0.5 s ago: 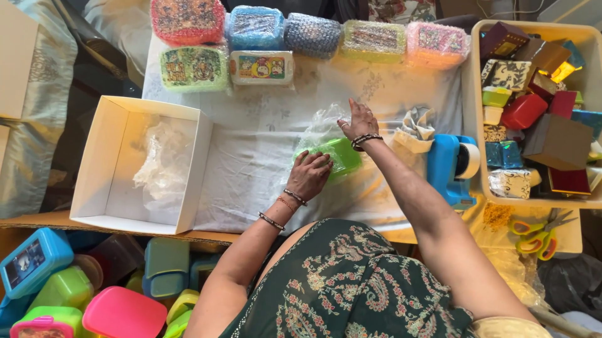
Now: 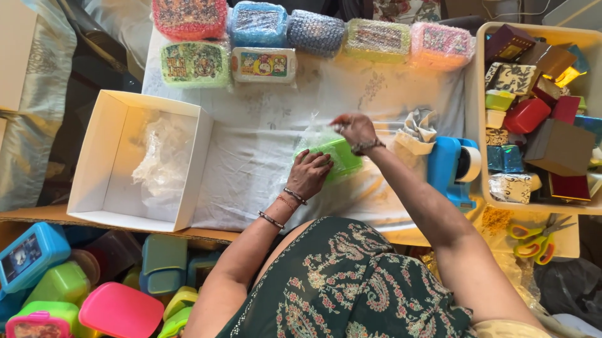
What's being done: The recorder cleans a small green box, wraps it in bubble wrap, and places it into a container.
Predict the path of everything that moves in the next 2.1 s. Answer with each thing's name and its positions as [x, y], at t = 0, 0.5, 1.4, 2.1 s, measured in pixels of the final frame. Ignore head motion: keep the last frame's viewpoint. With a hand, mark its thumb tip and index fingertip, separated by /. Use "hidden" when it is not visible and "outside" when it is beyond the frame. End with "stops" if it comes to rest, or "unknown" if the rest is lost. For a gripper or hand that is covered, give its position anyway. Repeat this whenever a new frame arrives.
clear bubble wrap sheet: [326, 143] [337, 153] [340, 154] [334, 156]
left hand: [328, 170]/[332, 164] [325, 169]/[324, 162] [328, 152]/[327, 152] [330, 171]/[331, 156]
right hand: [335, 126]/[334, 122] [339, 167]/[333, 163] [334, 171]/[331, 161] [389, 151]/[397, 155]

